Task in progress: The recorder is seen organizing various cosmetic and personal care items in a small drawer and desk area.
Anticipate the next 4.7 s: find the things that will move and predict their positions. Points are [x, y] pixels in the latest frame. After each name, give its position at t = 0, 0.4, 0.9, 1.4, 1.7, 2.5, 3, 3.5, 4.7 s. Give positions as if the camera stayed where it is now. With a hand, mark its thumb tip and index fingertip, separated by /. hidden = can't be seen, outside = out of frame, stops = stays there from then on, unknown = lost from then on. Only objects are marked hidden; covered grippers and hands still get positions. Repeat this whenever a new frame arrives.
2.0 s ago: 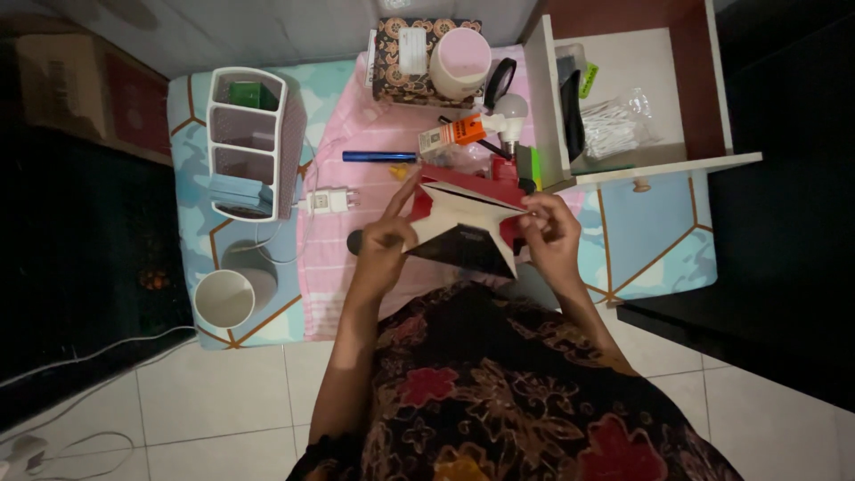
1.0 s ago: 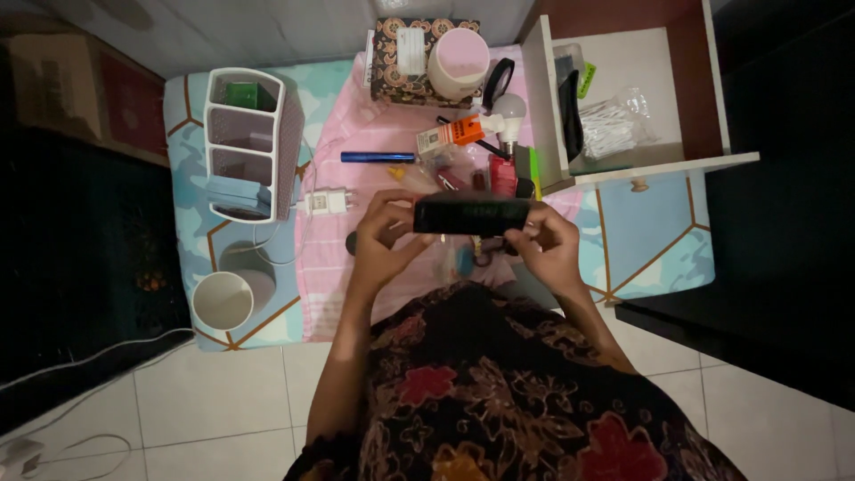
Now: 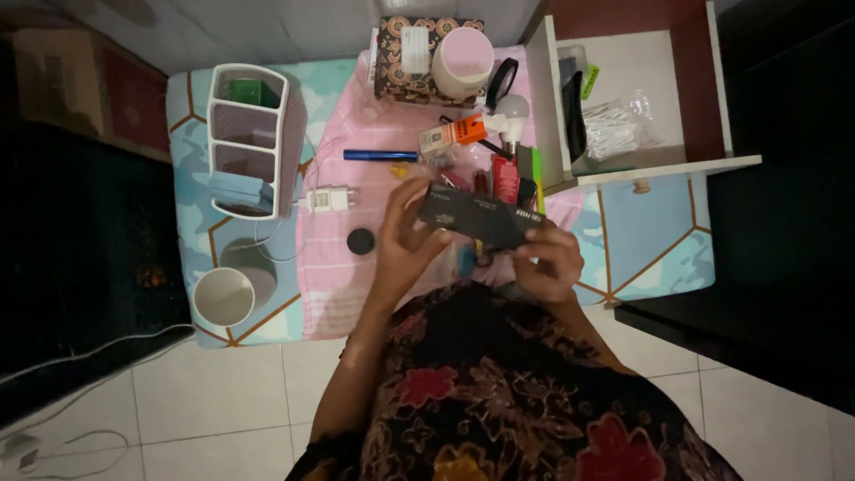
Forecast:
black and red folding glasses case: [482, 218] [466, 229] [469, 233] [460, 230] [458, 223] [485, 210] [645, 141] [601, 156] [609, 155]
left hand: [450, 234]/[424, 182] [460, 238]/[436, 210] [471, 258]/[449, 243] [456, 225]/[439, 192] [440, 210]/[426, 183] [457, 221]/[444, 183] [430, 215]/[431, 194] [431, 223]/[435, 208] [455, 263]/[448, 229]
right hand: [518, 241]/[531, 242] [499, 258]/[507, 241] [503, 244]/[507, 229] [483, 225]/[485, 218] [462, 257]/[466, 203] [491, 229]/[494, 199] [673, 137]/[668, 120] [632, 124]/[612, 144] [628, 139]/[651, 116]

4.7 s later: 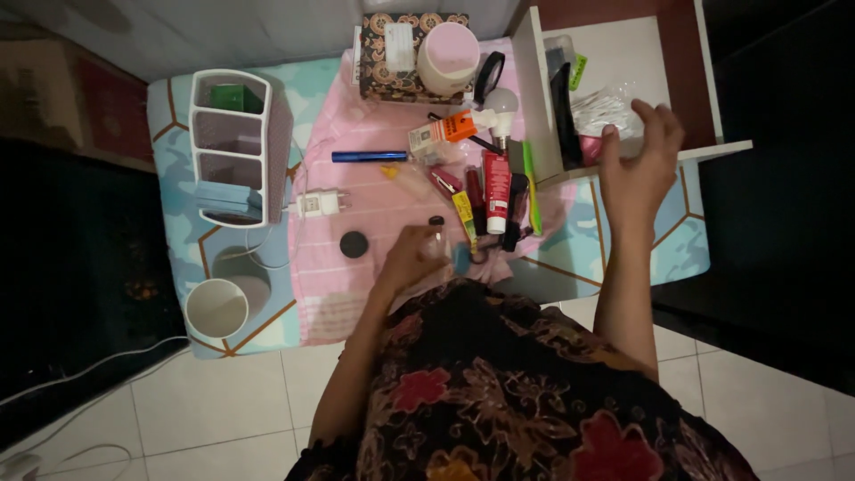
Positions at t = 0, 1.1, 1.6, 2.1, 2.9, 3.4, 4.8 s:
black and red folding glasses case: [592, 147] [584, 153] [584, 153] [584, 153] [584, 153] hidden [472, 217]
flat black pouch: [565, 115] [565, 115] [565, 115] [565, 115] [565, 115] [570, 98] [413, 225]
small round blue container: [462, 258] hidden [452, 229] [436, 222] [413, 220] [416, 218] hidden
small clear bottle with black cap: [438, 239] [438, 238] [456, 203] [445, 204] hidden hidden hidden
left hand: [446, 261]/[438, 227] [426, 230]/[425, 224] [442, 233]/[438, 219] [430, 230]/[424, 218] [417, 229]/[394, 201] [421, 226]/[407, 197] [384, 221]/[389, 207]
right hand: [611, 130]/[633, 106] [448, 249]/[447, 239] [467, 210]/[461, 208] [460, 214]/[459, 203] [517, 170]/[518, 158] [565, 131]/[576, 121] [453, 268]/[440, 248]

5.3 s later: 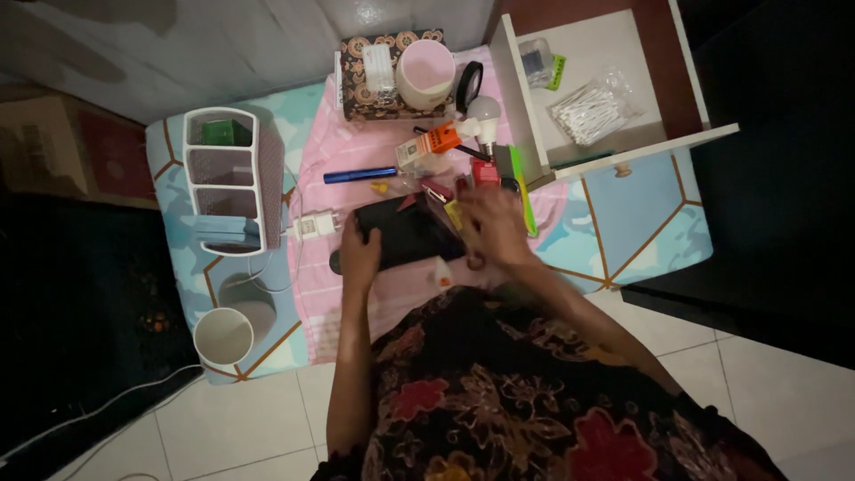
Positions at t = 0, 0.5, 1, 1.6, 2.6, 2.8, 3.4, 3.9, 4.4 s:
flat black pouch: [393, 232] [375, 242] stops
clear bag of cotton swabs: [593, 110] [593, 110] [593, 110] [593, 110] [593, 110] [593, 110] [586, 109] [639, 72] [451, 177]
red tube with white cap: [486, 175] [490, 178] [494, 185] [494, 183] [483, 195] stops
small yellow tube: [454, 214] [454, 214] [454, 214] [458, 224] hidden hidden [439, 236] stops
left hand: [375, 228]/[352, 209] [448, 215]/[448, 191] [439, 210]/[438, 191] [439, 208]/[440, 199] [435, 221]/[437, 200] [436, 219]/[432, 190] [437, 215]/[431, 185] [444, 199]/[443, 179] [414, 188]/[440, 182]
right hand: [459, 226]/[451, 212] [467, 218]/[485, 193] [479, 230]/[498, 218] [465, 251]/[474, 214] [480, 224]/[477, 207] [538, 162]/[538, 147] [609, 104]/[626, 89] [618, 74]/[623, 74] [470, 192]/[467, 185]

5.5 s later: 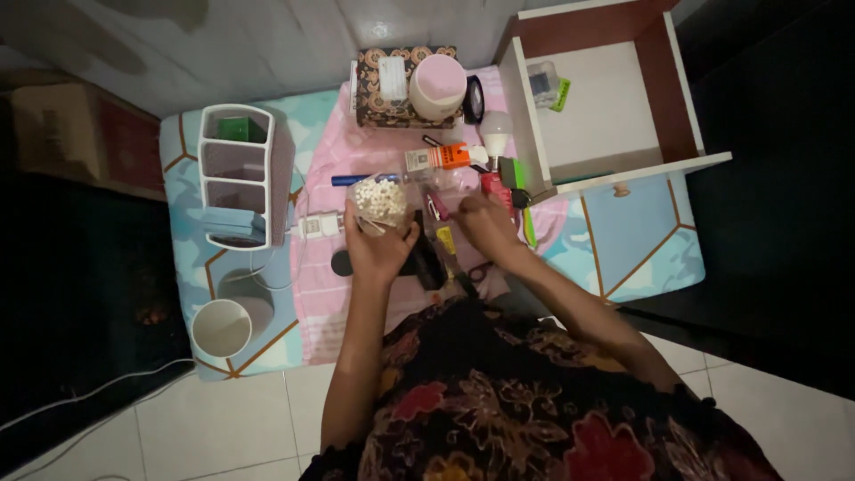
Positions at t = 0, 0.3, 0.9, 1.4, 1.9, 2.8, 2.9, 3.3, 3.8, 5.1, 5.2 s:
clear bag of cotton swabs: [381, 204] [382, 203] [390, 203] [407, 208] [420, 214] [427, 219] [428, 220] [425, 213] [399, 207] stops
single cotton swab: hidden hidden [466, 183] [493, 196] [471, 225] [446, 219] [446, 219] hidden hidden hidden hidden
left hand: [348, 201]/[380, 192] [350, 201]/[383, 189] [352, 200]/[390, 189] [363, 201]/[398, 186] [380, 201]/[412, 190] [390, 201]/[431, 194] [390, 202]/[430, 194] [390, 203]/[423, 193] [357, 199]/[391, 184] [365, 201]/[401, 189] [366, 202]/[402, 190]
right hand: [456, 220]/[454, 216] [452, 224]/[451, 220] [465, 197]/[468, 178] [518, 198]/[531, 190] [487, 228]/[501, 223] [459, 223]/[469, 219] [458, 224]/[466, 220] [451, 226]/[447, 213] [488, 206]/[485, 198] [475, 212]/[479, 207] [484, 206]/[486, 199]

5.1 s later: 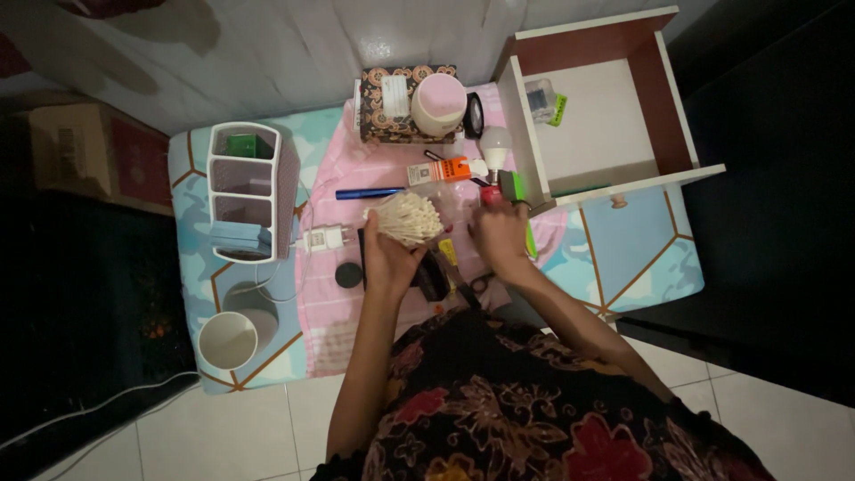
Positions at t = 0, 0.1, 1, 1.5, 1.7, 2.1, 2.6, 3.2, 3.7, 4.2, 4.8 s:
clear bag of cotton swabs: [407, 218] [407, 217] [438, 228] [447, 225] [448, 226] [446, 225] [444, 224] [548, 165] [559, 149] [556, 157] [556, 162]
left hand: [369, 211]/[404, 200] [370, 212]/[405, 200] [402, 220]/[429, 215] [410, 222]/[443, 215] [411, 223]/[446, 217] [406, 224]/[441, 216] [404, 224]/[444, 213] [418, 226]/[442, 216] [412, 223]/[421, 212] [419, 223]/[424, 212] [422, 226]/[430, 217]
right hand: [476, 222]/[480, 217] [485, 216]/[487, 209] [476, 228]/[474, 208] [484, 216]/[477, 193] [487, 225]/[480, 191] [491, 231]/[483, 214] [484, 231]/[508, 179] [556, 182]/[579, 167] [551, 164]/[574, 156] [539, 185]/[559, 169] [570, 121]/[578, 98]

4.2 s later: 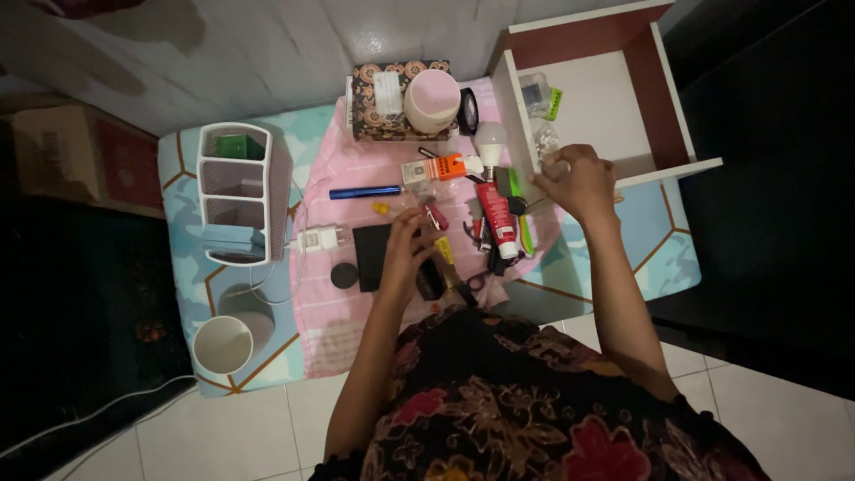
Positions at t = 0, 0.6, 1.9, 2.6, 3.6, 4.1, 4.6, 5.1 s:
small clear plastic box: [536, 96] [536, 96] [540, 96] [553, 95] [482, 187] [468, 225] [462, 234] [444, 234]
left hand: [413, 220]/[418, 209] [417, 223]/[425, 214] [426, 222]/[435, 215] [421, 213]/[430, 207] [446, 205]/[440, 175] [441, 220]/[444, 194] [444, 227]/[438, 201] [445, 229]/[433, 209]
right hand: [533, 179]/[554, 163] [564, 114]/[571, 91] [541, 100]/[534, 100] [555, 90]/[565, 85] [507, 183]/[496, 166] [487, 197]/[471, 184] [457, 240]/[454, 199] [452, 235]/[451, 206]

